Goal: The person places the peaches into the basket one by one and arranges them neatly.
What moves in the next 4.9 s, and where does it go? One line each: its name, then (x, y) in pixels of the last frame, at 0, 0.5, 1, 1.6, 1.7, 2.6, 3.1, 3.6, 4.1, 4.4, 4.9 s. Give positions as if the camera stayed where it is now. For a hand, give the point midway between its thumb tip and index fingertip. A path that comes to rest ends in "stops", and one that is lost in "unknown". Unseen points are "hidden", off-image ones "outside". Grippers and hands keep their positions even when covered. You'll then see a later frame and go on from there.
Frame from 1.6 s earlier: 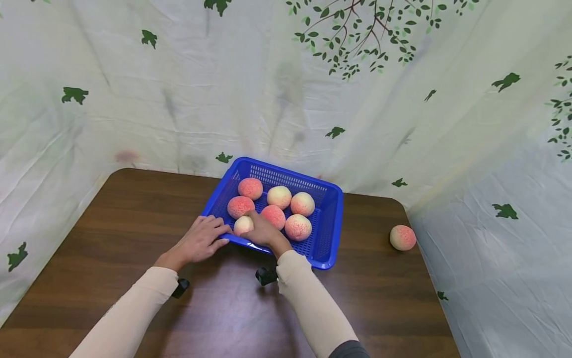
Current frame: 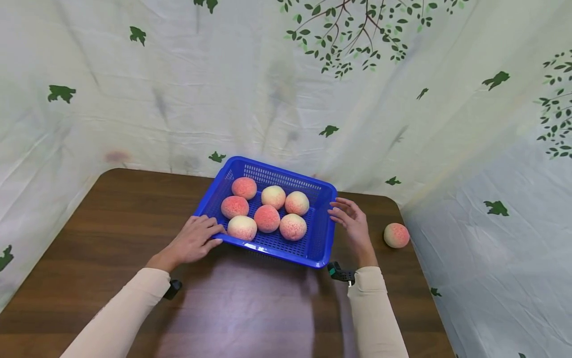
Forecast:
pink and cream peach: (396, 236) (396, 236) (396, 236) (396, 234) (396, 234) (385, 236) (372, 231) (354, 228) (329, 227) (314, 229) (292, 233)
right hand: (327, 203) (362, 205) (391, 218) (388, 230) (387, 230) (379, 229) (364, 224) (345, 222) (320, 221) (303, 223) (280, 228)

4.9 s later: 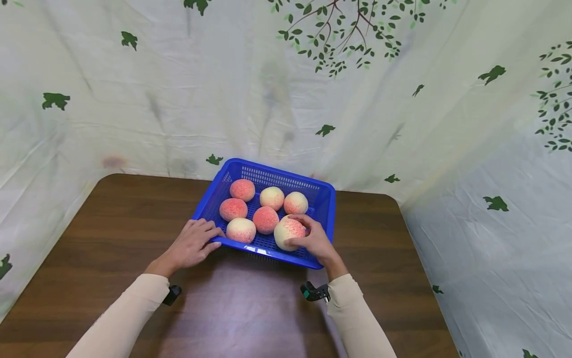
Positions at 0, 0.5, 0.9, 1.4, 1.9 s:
pink and cream peach: (290, 234) (281, 237) stops
right hand: (279, 229) (269, 234) stops

